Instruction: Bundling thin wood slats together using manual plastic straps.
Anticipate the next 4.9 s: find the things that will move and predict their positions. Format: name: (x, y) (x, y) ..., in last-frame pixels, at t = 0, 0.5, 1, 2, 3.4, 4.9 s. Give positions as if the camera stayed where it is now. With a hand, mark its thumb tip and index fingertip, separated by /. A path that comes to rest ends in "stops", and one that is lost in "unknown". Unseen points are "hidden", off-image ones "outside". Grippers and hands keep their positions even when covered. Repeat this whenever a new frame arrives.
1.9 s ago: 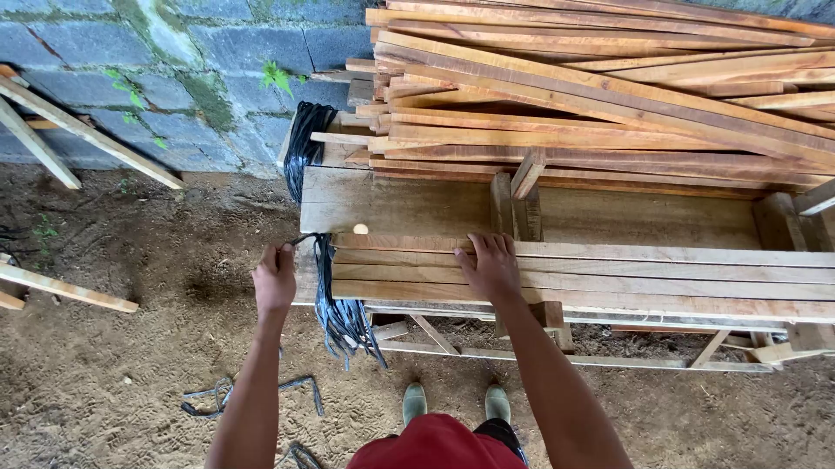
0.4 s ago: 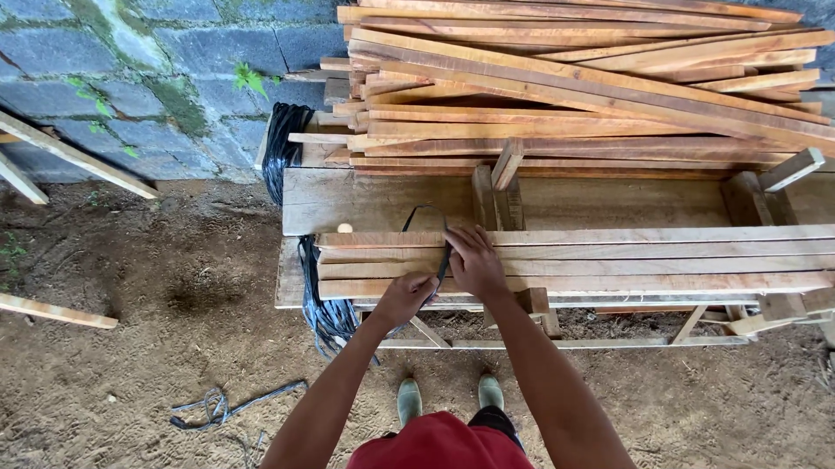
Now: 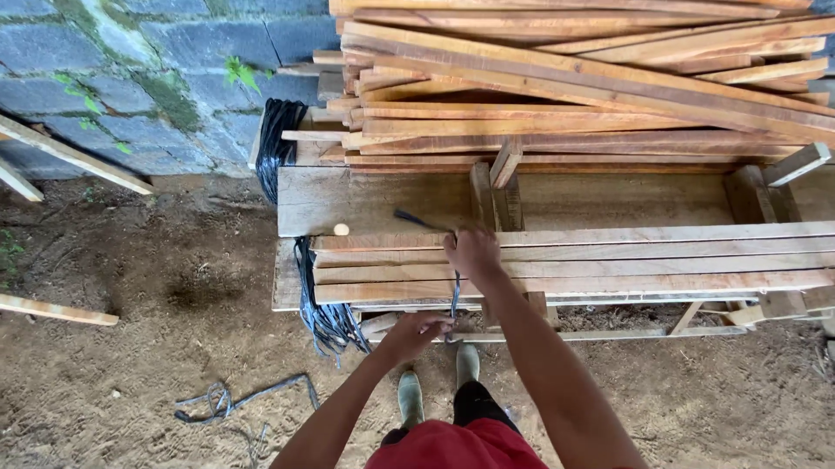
black plastic strap: (455, 271) (449, 270) (447, 260) (439, 283) (468, 267) (470, 252)
left hand: (441, 325)/(452, 320) (412, 317)/(412, 321) (443, 321)/(446, 331) (445, 322)/(448, 330) (493, 338)/(511, 337) (468, 218)/(479, 218)
right hand: (449, 234)/(461, 251) (467, 234)/(463, 225) (462, 238)/(470, 249) (457, 240)/(444, 239) (477, 253)/(473, 248) (488, 225)/(476, 221)

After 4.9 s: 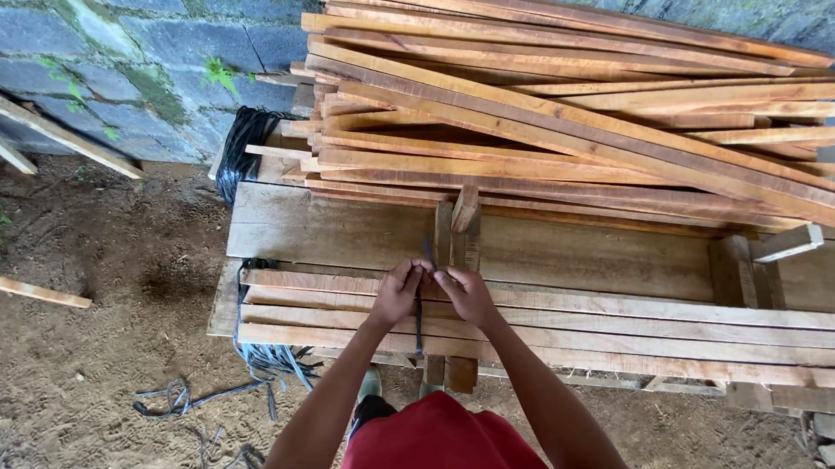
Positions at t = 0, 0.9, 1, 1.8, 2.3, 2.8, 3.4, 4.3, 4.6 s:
left hand: (419, 267)/(430, 268) (393, 244)/(408, 233) (376, 252)/(397, 251) (428, 284)/(432, 287) (427, 286)/(426, 284) (428, 298)/(437, 300) (423, 285)/(428, 301) (420, 282)/(424, 297) (405, 294)/(400, 308)
right hand: (443, 273)/(433, 266) (433, 274)/(435, 288) (437, 262)/(438, 273) (437, 261)/(421, 263) (432, 275)/(430, 275) (436, 277)/(436, 278) (436, 291)/(425, 285) (440, 285)/(431, 280) (440, 267)/(444, 267)

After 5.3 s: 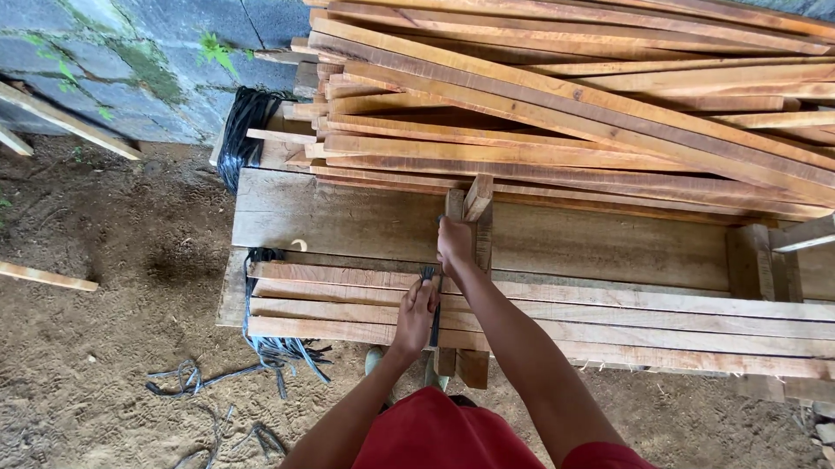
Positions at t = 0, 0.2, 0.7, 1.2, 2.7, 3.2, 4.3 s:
right hand: (447, 218)/(445, 233) (429, 227)/(427, 248) (407, 248)/(418, 263) (417, 224)/(417, 243) (409, 251)/(421, 268) (414, 242)/(418, 260) (402, 250)/(412, 260)

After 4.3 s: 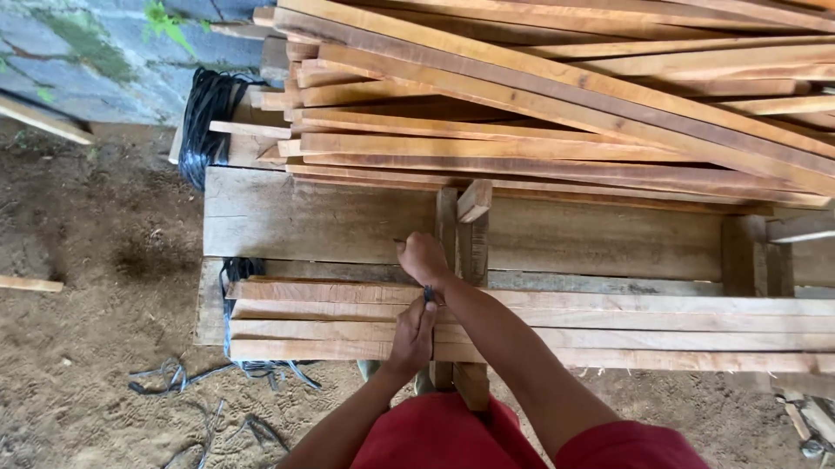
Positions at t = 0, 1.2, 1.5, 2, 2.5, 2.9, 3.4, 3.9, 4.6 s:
left hand: (428, 297)/(444, 316) (427, 301)/(442, 316) (436, 297)/(434, 322) (419, 237)/(420, 258) (422, 236)/(428, 260) (422, 270)/(424, 279) (434, 264)/(433, 274) (440, 278)/(436, 271) (441, 278)/(433, 276)
right hand: (400, 248)/(411, 257) (399, 249)/(411, 260) (445, 231)/(438, 248) (449, 292)/(440, 279) (437, 302)/(430, 290) (434, 300)/(428, 288) (455, 285)/(438, 284) (449, 292)/(437, 294) (446, 287)/(447, 268)

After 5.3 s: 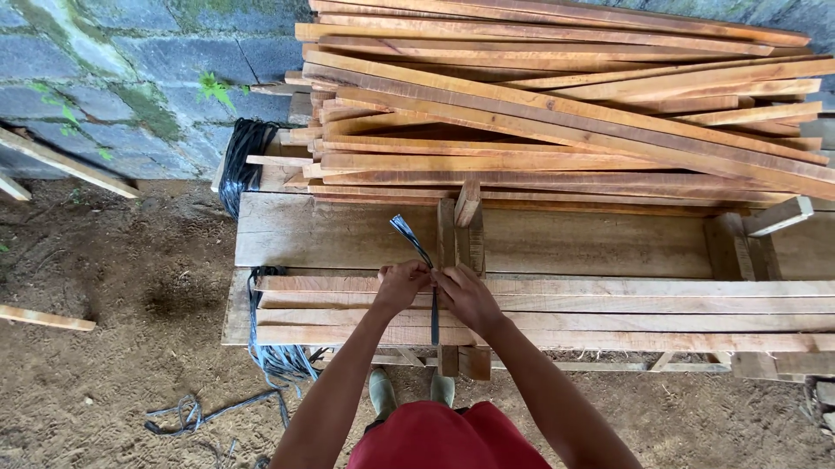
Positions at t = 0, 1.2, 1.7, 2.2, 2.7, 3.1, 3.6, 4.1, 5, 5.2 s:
left hand: (436, 277)/(430, 275) (433, 277)/(414, 274) (433, 282)/(425, 275) (440, 286)/(428, 277) (431, 279)/(428, 278) (430, 284)/(427, 294) (433, 291)/(430, 301) (435, 295)/(431, 297) (401, 314)/(397, 280) (389, 317)/(387, 288)
right hand: (440, 287)/(432, 274) (440, 275)/(438, 276) (438, 277)/(435, 277) (435, 273)/(432, 273) (432, 270)/(435, 269) (428, 249)/(435, 253) (421, 251)/(421, 249) (434, 242)/(429, 232) (436, 273)/(456, 261) (389, 313)/(423, 280)

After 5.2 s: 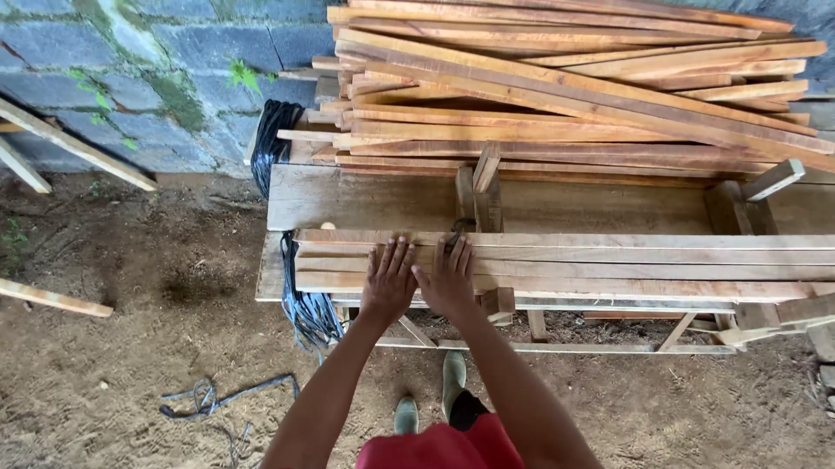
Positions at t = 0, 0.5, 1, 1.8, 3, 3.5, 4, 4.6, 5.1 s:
black plastic strap: hidden hidden hidden (288, 276) (408, 261) (560, 265) (606, 228) (699, 203) (655, 189)
left hand: (415, 272)/(412, 245) (404, 292)/(411, 267) (282, 281)/(279, 279) (283, 262)/(281, 267) (416, 259)/(393, 238) (528, 250)/(527, 245) (570, 217)/(569, 216) (628, 254)/(613, 236) (703, 302)/(676, 242)
right hand: (415, 269)/(445, 240) (411, 279)/(440, 241) (408, 282)/(437, 241) (407, 283)/(436, 241) (433, 275)/(420, 261) (597, 286)/(587, 286) (648, 250)/(642, 240) (719, 215)/(721, 217) (692, 210)/(692, 219)

